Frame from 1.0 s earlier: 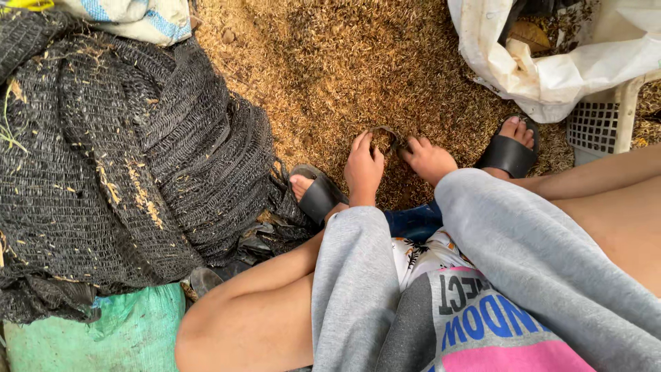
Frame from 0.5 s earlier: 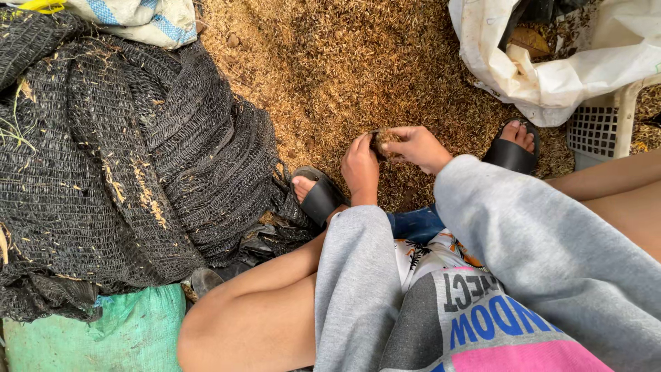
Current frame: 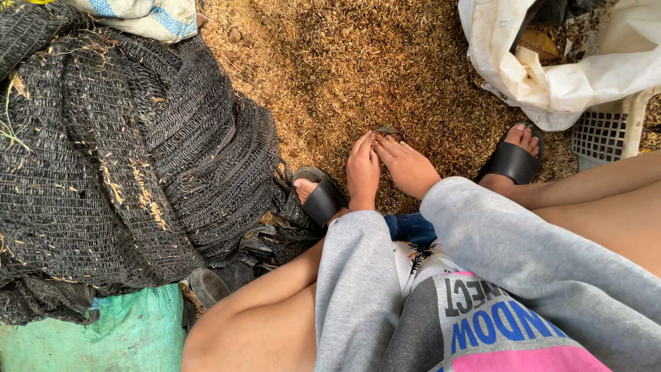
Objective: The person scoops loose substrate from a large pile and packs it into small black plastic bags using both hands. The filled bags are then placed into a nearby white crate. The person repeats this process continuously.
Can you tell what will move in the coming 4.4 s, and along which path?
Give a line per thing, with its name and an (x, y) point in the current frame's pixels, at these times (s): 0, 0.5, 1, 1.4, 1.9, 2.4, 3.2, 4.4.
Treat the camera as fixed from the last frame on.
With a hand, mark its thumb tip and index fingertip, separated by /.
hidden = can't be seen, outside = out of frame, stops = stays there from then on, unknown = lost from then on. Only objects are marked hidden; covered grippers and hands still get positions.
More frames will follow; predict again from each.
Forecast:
small black plastic bag: (386, 139) (379, 137) (382, 138) (389, 147) (379, 150) (380, 152) (378, 154) (375, 153)
left hand: (371, 147)/(372, 133) (364, 145)/(362, 130) (369, 152)/(371, 132) (379, 159)/(381, 136) (373, 157)/(371, 140) (374, 159)/(372, 139) (383, 166)/(379, 171) (370, 151)/(367, 157)
right hand: (394, 162)/(378, 141) (419, 73)/(413, 42) (425, 127)/(417, 107) (419, 137)/(424, 116) (390, 158)/(380, 140) (395, 167)/(384, 141) (394, 160)/(384, 151) (395, 171)/(375, 151)

